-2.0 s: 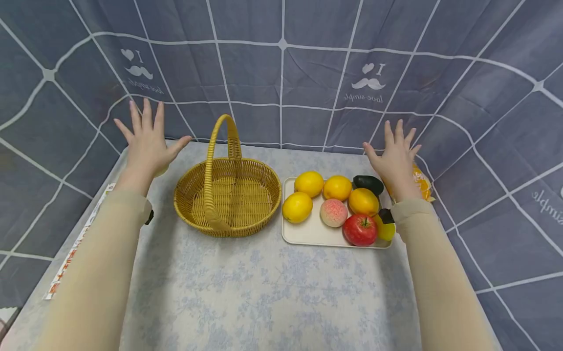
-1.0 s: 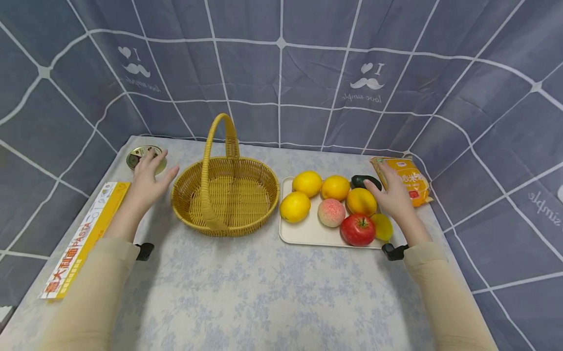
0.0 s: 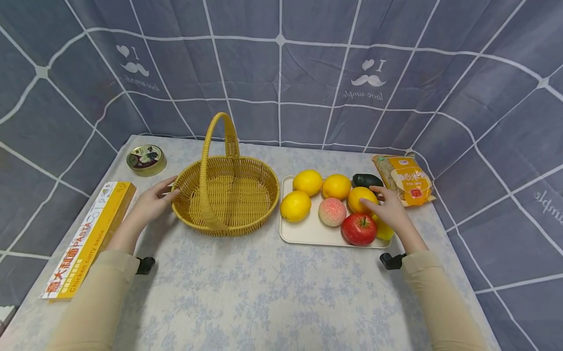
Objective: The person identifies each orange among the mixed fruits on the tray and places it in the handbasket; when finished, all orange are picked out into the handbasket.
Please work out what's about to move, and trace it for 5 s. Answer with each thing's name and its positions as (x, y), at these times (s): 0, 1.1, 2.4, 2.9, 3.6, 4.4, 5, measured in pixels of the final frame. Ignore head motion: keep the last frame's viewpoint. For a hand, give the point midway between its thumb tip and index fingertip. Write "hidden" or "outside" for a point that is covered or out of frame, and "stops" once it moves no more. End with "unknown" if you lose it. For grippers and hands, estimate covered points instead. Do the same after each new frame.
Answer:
orange: (362, 200) (361, 200) (260, 187) (243, 213) (242, 214) (247, 214) (247, 214)
right hand: (363, 192) (362, 195) (260, 182) (237, 211) (240, 213) (258, 193) (341, 169)

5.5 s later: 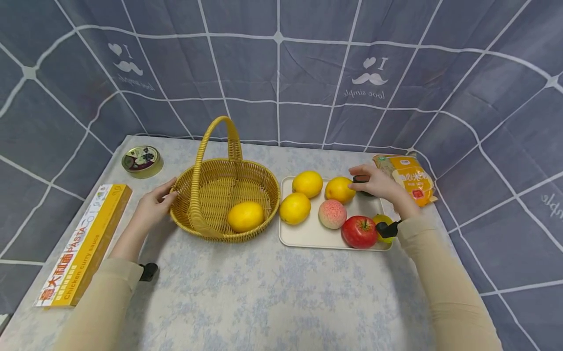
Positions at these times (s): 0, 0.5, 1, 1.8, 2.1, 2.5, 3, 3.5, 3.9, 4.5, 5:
orange: (340, 190) (340, 190) (339, 190) (337, 191) (340, 179) (312, 171) (260, 177) (248, 182) (247, 184) (248, 187) (248, 190)
right hand: (346, 177) (345, 177) (338, 188) (336, 191) (339, 179) (313, 169) (259, 172) (246, 178) (243, 182) (242, 182) (255, 171)

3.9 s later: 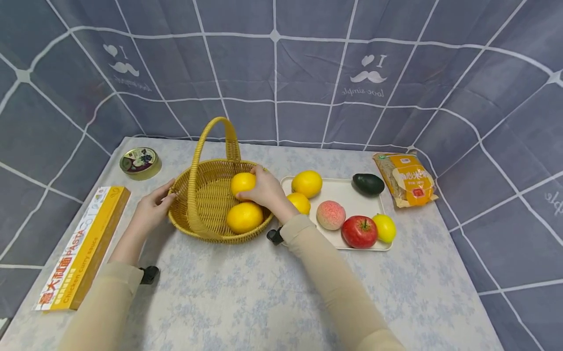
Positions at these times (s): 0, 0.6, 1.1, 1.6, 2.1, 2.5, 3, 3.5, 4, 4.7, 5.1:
orange: (306, 184) (306, 184) (306, 184) (306, 184) (306, 184) (306, 184) (306, 184) (302, 186) (305, 187) (263, 172) (218, 188)
right hand: (240, 183) (240, 183) (252, 172) (290, 164) (302, 165) (303, 170) (301, 176) (299, 180) (301, 181) (261, 165) (216, 182)

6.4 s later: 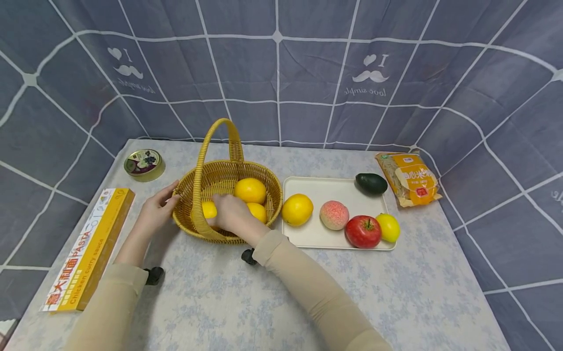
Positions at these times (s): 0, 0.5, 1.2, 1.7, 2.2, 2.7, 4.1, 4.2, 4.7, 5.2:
orange: (297, 209) (297, 209) (297, 209) (297, 209) (296, 210) (296, 210) (270, 173) (257, 170) (214, 178) (211, 191)
right hand: (204, 213) (223, 197) (290, 189) (295, 198) (291, 205) (291, 209) (264, 169) (250, 166) (205, 173) (206, 187)

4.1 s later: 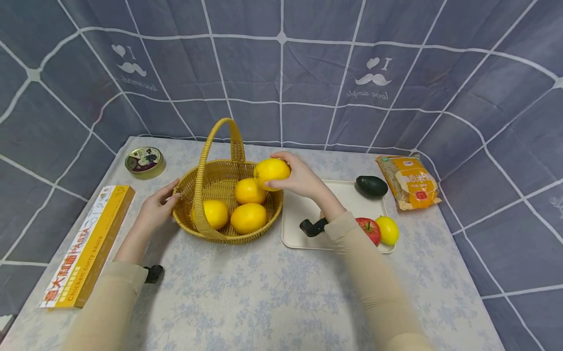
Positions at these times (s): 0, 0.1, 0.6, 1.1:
orange: (272, 174) (259, 170) (215, 177) (212, 190)
right hand: (266, 169) (252, 166) (207, 172) (207, 186)

